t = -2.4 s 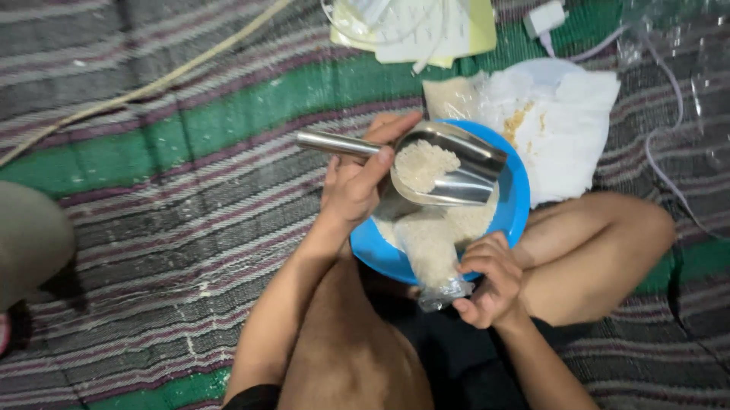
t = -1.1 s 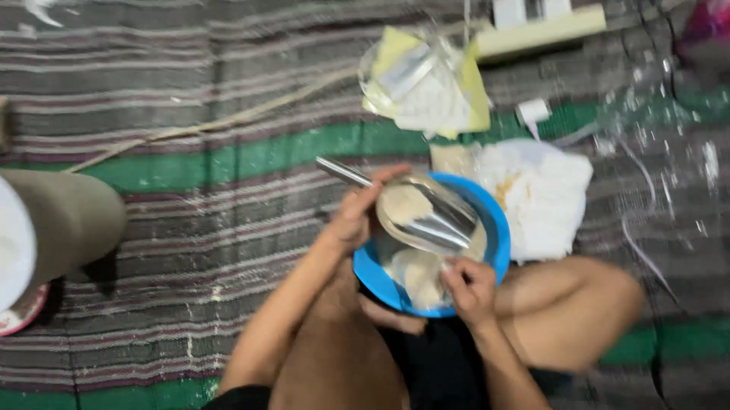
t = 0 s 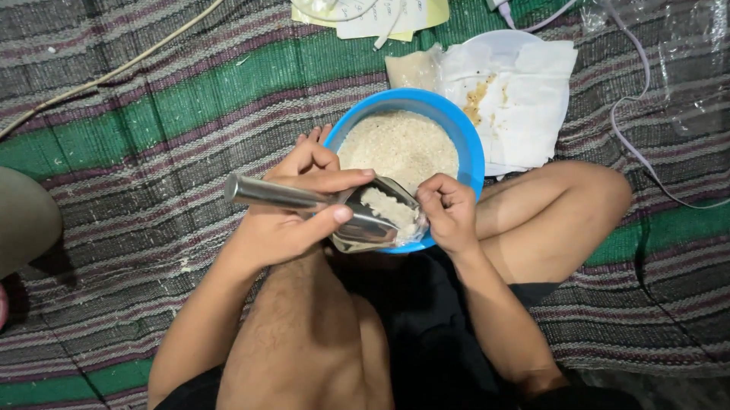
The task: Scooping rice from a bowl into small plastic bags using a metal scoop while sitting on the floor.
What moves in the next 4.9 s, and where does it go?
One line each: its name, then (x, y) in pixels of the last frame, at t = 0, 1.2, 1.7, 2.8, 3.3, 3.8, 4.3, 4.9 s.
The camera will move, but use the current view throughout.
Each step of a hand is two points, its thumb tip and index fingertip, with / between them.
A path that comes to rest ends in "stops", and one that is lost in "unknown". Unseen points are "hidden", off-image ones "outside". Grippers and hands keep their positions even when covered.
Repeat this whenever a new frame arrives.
metal scoop: (342, 210) (323, 109) (329, 145) (383, 129) (372, 131) stops
small clear plastic bag of rice: (411, 229) (389, 222) (402, 224) stops
left hand: (346, 213)/(364, 178) (287, 102)/(301, 64) (350, 137)/(346, 110) (399, 136)/(391, 118) (387, 146)/(384, 123) (380, 146)/(378, 119) (375, 146)/(383, 118) (377, 159)/(384, 137)
right hand: (422, 193)/(420, 199) (393, 267)/(399, 262) (428, 177)/(435, 179) (427, 171)/(430, 176) stops

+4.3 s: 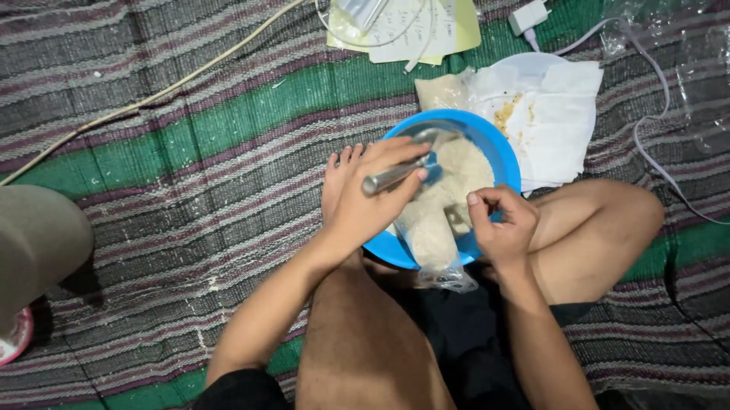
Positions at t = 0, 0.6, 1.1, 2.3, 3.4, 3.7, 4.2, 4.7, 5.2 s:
metal scoop: (417, 163) (414, 161) (414, 174) (424, 186) (429, 179) (426, 184) (431, 206) (435, 170) (421, 159)
blue plastic bowl of rice: (439, 191) (439, 191) (433, 189) (423, 202) (425, 200) (426, 201) (429, 208) (437, 200) (439, 196)
left hand: (419, 170)/(427, 145) (418, 182)/(425, 162) (424, 191)/(420, 172) (420, 202)/(440, 176) (432, 194)/(445, 177) (431, 201)/(444, 184) (437, 225)/(447, 207) (431, 187)/(446, 164) (430, 177)/(432, 158)
right hand: (473, 191)/(472, 203) (467, 192)/(469, 203) (478, 188)/(505, 173) (483, 187)/(500, 162) (476, 181)/(489, 164) (487, 183)/(498, 170) (489, 185)/(497, 177) (496, 184)/(507, 174) (492, 177)/(503, 167)

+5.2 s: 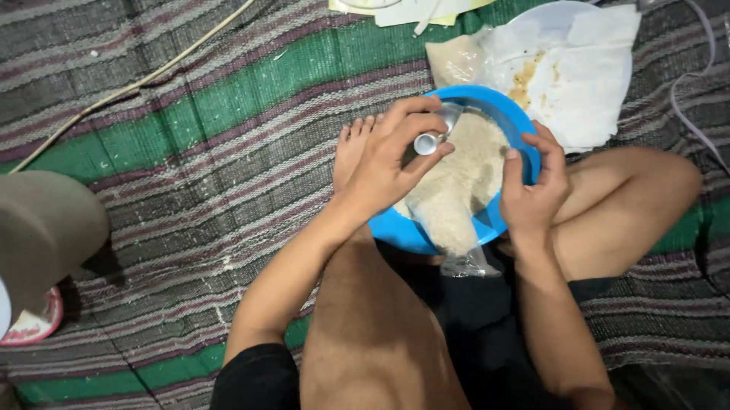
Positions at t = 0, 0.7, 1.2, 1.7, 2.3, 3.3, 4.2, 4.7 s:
metal scoop: (436, 129) (415, 143) (439, 139) (437, 142) (434, 143) (437, 151) (429, 155) (434, 152)
left hand: (446, 149)/(448, 128) (437, 160)/(435, 131) (452, 159)/(448, 140) (454, 163)/(447, 142) (449, 159)/(438, 139) (461, 169)/(441, 150) (453, 161)/(462, 128) (460, 171)/(455, 121)

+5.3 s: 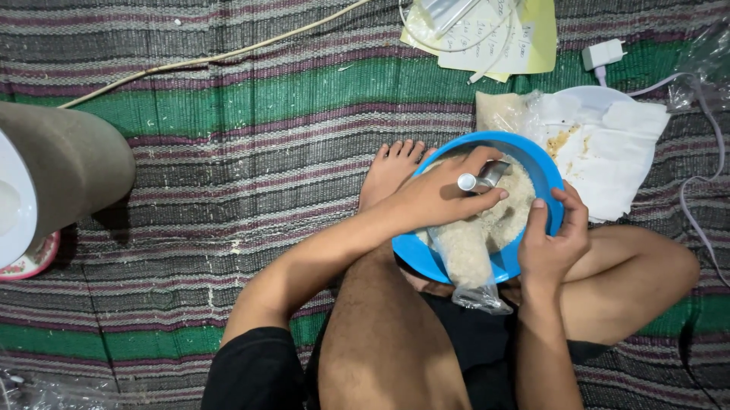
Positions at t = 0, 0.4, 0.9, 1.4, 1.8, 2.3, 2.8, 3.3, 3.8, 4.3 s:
metal scoop: (481, 179) (476, 177) (468, 171) (466, 169) (468, 171) (484, 177) (481, 171) (479, 168) (473, 168) (478, 173)
blue plastic bowl of rice: (478, 210) (478, 210) (478, 209) (478, 207) (479, 207) (483, 204) (483, 204) (485, 204) (483, 200) (494, 204)
left hand: (501, 195)/(502, 157) (509, 202)/(490, 172) (488, 188)/(485, 168) (484, 186)/(486, 164) (484, 184)/(490, 167) (490, 176)/(495, 163) (472, 171)/(489, 131) (451, 171)/(476, 132) (455, 164)/(460, 113) (447, 170)/(476, 137)
right hand: (541, 198)/(555, 190) (540, 198)/(555, 190) (541, 197)/(555, 189) (542, 196)/(556, 189) (557, 198)/(556, 189) (583, 201)/(560, 183) (595, 212)/(561, 187) (591, 211)/(560, 188) (575, 196)/(560, 180) (564, 193)/(564, 176)

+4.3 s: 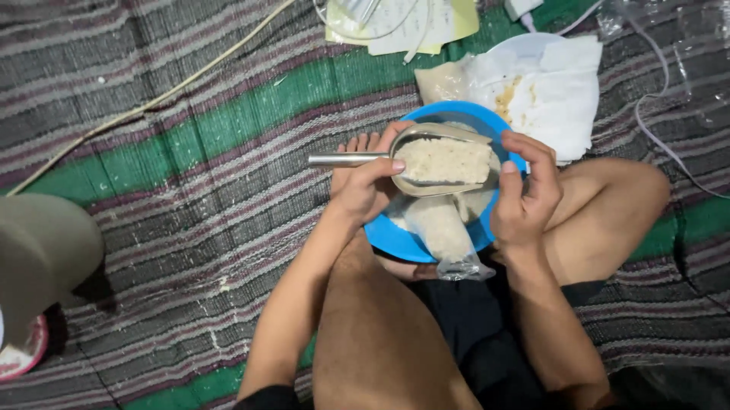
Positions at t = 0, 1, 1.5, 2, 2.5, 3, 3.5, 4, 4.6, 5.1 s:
metal scoop: (422, 161) (418, 169) (427, 176) (424, 176) (425, 175) (423, 174) (421, 173) (424, 171) (424, 166) (419, 161)
left hand: (390, 166)/(411, 124) (393, 187)/(412, 127) (412, 198)/(427, 135) (403, 198)/(421, 134) (404, 199)/(422, 134) (401, 197)/(420, 134) (409, 192)/(421, 130) (411, 195)/(421, 130) (390, 179)/(404, 136) (388, 174)/(402, 126)
right hand: (507, 160)/(502, 142) (535, 171)/(536, 149) (465, 201)/(468, 183) (472, 198)/(461, 182) (469, 200)/(461, 185) (467, 198)/(458, 180) (466, 198)/(454, 176) (472, 195)/(458, 173) (469, 196)/(463, 168) (479, 190)/(479, 164)

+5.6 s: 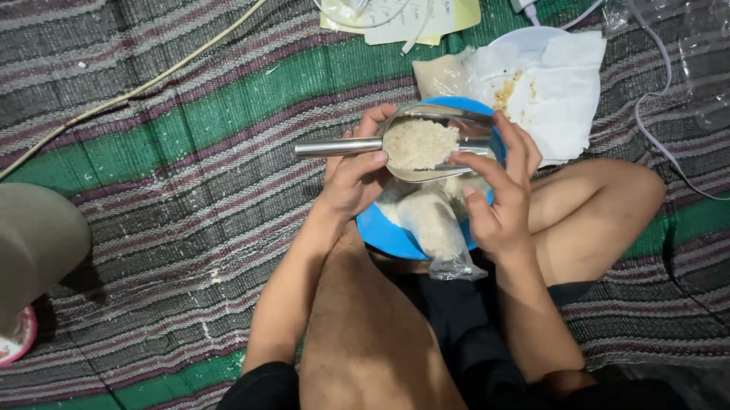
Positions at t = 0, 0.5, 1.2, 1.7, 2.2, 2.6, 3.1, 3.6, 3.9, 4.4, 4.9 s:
right hand: (461, 182)/(449, 152) (463, 184)/(449, 156) (465, 181)/(448, 158) (465, 177)/(455, 151) (460, 182)/(443, 154) (462, 182)/(449, 157) (461, 187)/(445, 156) (470, 183)/(457, 150) (463, 185)/(444, 156) (486, 174)/(476, 142) (481, 174)/(471, 150)

